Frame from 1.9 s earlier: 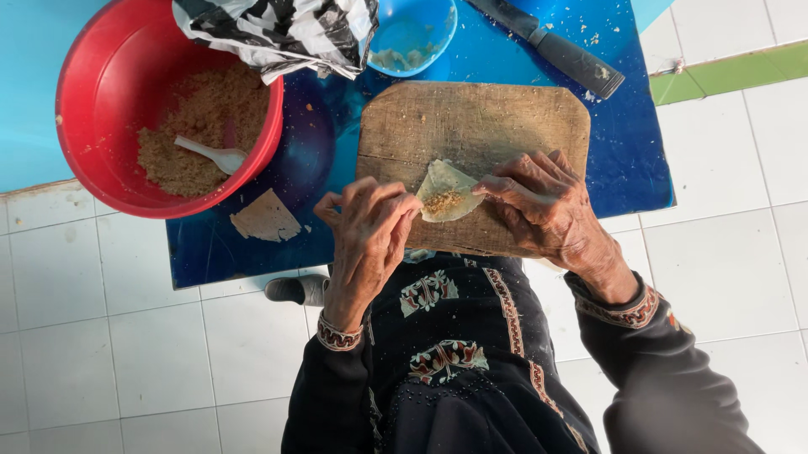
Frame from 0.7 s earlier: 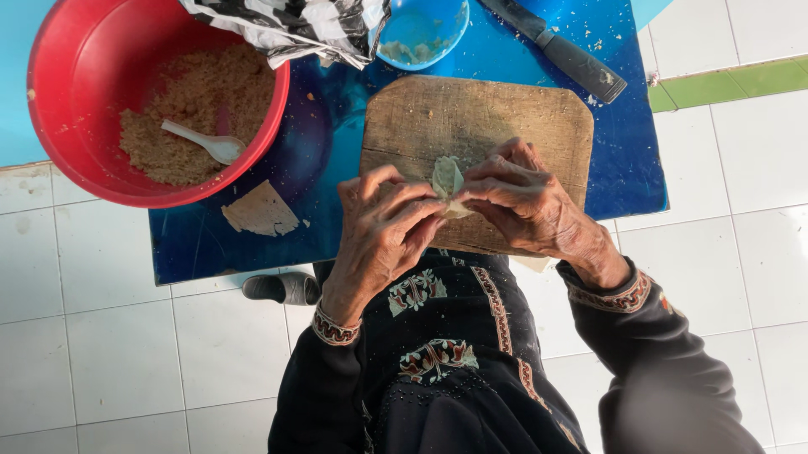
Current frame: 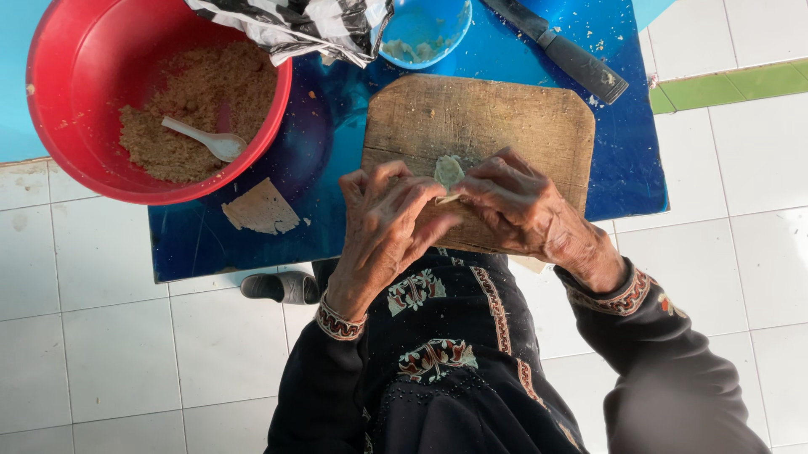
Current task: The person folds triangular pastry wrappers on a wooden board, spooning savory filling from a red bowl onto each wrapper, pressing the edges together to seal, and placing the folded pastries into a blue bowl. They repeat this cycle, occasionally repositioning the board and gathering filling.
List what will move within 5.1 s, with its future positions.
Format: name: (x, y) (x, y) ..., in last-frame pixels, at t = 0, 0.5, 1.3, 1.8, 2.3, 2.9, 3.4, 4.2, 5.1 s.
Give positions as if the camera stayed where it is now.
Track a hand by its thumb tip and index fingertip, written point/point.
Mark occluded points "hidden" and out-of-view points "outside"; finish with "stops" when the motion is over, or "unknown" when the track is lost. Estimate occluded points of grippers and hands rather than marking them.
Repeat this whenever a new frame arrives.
triangular pastry wrapper: (449, 179) (448, 178) (448, 175) (446, 172) (448, 172) (436, 167) (436, 142) hidden (344, 162)
triangular pastry wrapper: (260, 209) (260, 209) (260, 209) (260, 209) (260, 209) (260, 209) (260, 209) (260, 208) (418, 237)
left hand: (453, 218)/(439, 194) (441, 194)/(443, 182) (445, 196)/(444, 182) (447, 195)/(444, 179) (447, 190)/(440, 168) (423, 181)/(423, 147) (250, 216)/(218, 203) (259, 205)/(238, 199) (406, 248)/(378, 223)
right hand: (473, 208)/(458, 187) (460, 193)/(462, 186) (455, 199)/(452, 180) (456, 195)/(450, 171) (458, 194)/(453, 169) (458, 194)/(449, 163) (436, 171)/(444, 117) (360, 164)/(336, 148) (449, 234)/(438, 217)

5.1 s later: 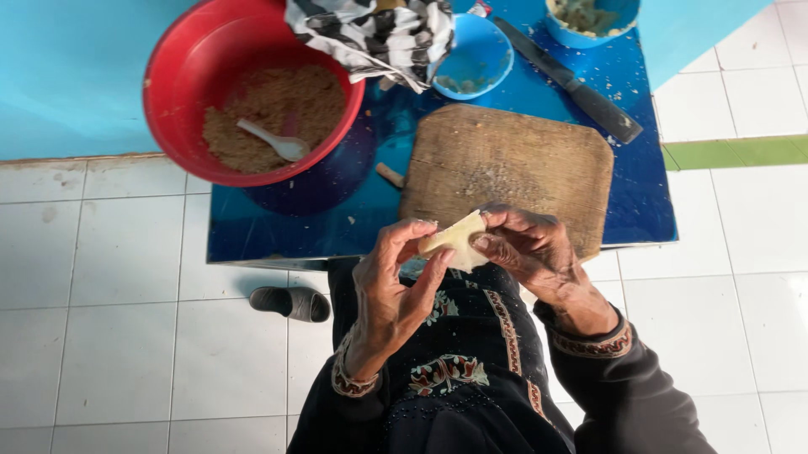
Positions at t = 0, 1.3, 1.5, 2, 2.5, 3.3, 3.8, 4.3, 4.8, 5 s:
triangular pastry wrapper: (457, 241) (474, 209) stops
left hand: (444, 250)/(423, 225) (366, 180)/(334, 164) (372, 182)/(339, 166) (377, 182)/(346, 168) (380, 180)/(349, 168) (450, 267)/(452, 207) (452, 278)/(451, 212) stops
right hand: (481, 243)/(473, 227) (456, 117)/(453, 93) (455, 120)/(456, 99) (437, 115)/(444, 93) (455, 120)/(472, 97) (503, 207)/(490, 185) (502, 218)/(487, 190) (500, 209)/(475, 190) (494, 214)/(490, 183) (488, 220)/(480, 184)

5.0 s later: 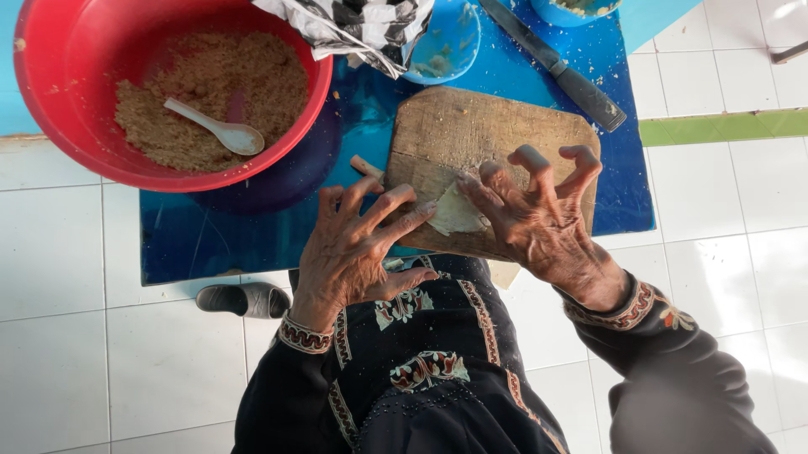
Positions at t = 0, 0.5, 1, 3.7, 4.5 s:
white plastic spoon: (218, 129) (218, 129) (218, 129) hidden (240, 88)
red bowl of filling: (173, 71) (173, 71) (173, 71) (206, 115) (194, 70)
left hand: (435, 281)/(432, 209) (433, 278)/(428, 204) (433, 277)/(428, 206) (234, 173)/(115, 173) (231, 172)/(119, 155)
right hand: (471, 216)/(463, 178) (495, 206)/(469, 179) (435, 106)/(440, 87) (250, 91)/(251, 90) (267, 40)/(267, 55)

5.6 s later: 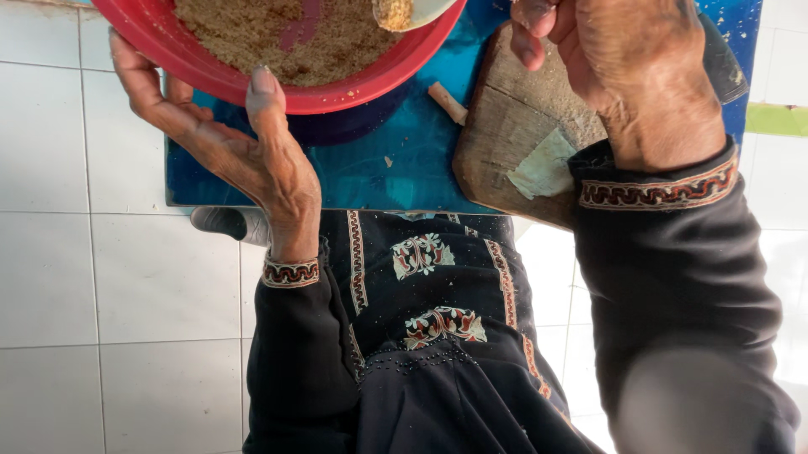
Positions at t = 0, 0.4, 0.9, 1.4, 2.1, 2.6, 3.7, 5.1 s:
white plastic spoon: (423, 10) outside (557, 77) (573, 146) (565, 166) (543, 82) (368, 12) (368, 12)
red bowl of filling: (278, 28) (277, 15) outside outside stops
left hand: (269, 93)/(145, 67) (262, 85)/(139, 58) (261, 72)/(142, 41) (469, 183)/(453, 166) (499, 188)/(495, 173) (516, 177)/(512, 170) (517, 191)/(532, 178) (523, 197)/(533, 184)
right hand: outside/(554, 23) outside (666, 53)/(635, 57) (659, 151)/(635, 148) (624, 200)/(629, 193) (627, 138)/(625, 106) (581, 189)/(590, 168) (557, 199)/(554, 183)

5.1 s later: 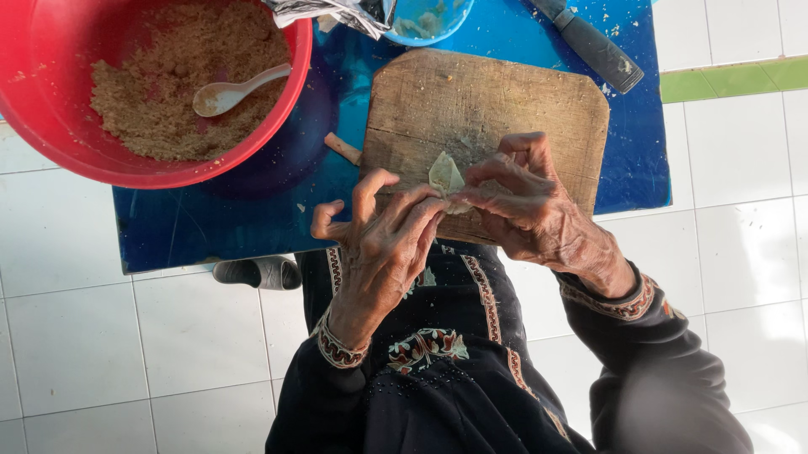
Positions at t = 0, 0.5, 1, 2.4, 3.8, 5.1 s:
triangular pastry wrapper: (447, 183) (447, 182) (443, 179) (442, 169) (430, 159) hidden
left hand: (439, 215)/(442, 202) (438, 210)/(438, 199) (439, 215)/(444, 199) (427, 204)/(441, 180) (416, 185)/(411, 142) (301, 169)/(240, 150)
right hand: (478, 211)/(460, 197) (483, 226)/(461, 198) (465, 217)/(460, 195) (448, 202)/(452, 176) (455, 184)/(448, 161) (362, 143)/(358, 123)

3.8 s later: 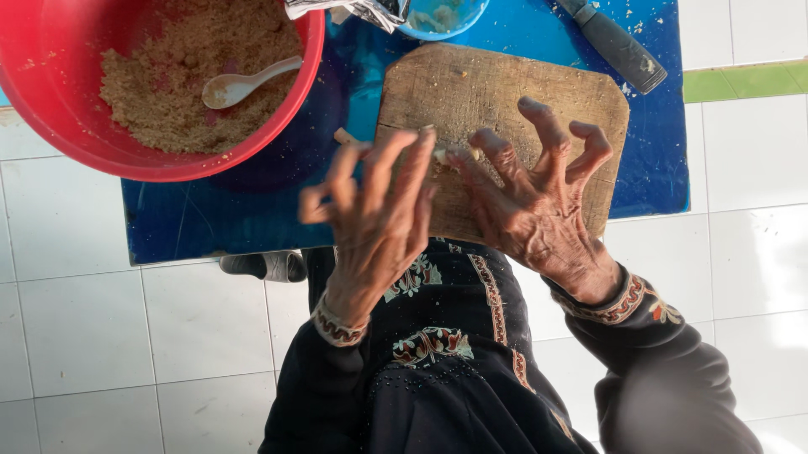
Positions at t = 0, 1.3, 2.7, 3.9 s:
black and white plastic bag: (351, 9) (351, 9) (351, 9) outside
left hand: (427, 183)/(424, 139) (311, 163)/(249, 143) (307, 152)/(258, 130) (360, 114)/(363, 90)
right hand: (466, 182)/(461, 158) (373, 139)/(370, 118) (436, 347)/(428, 328) outside

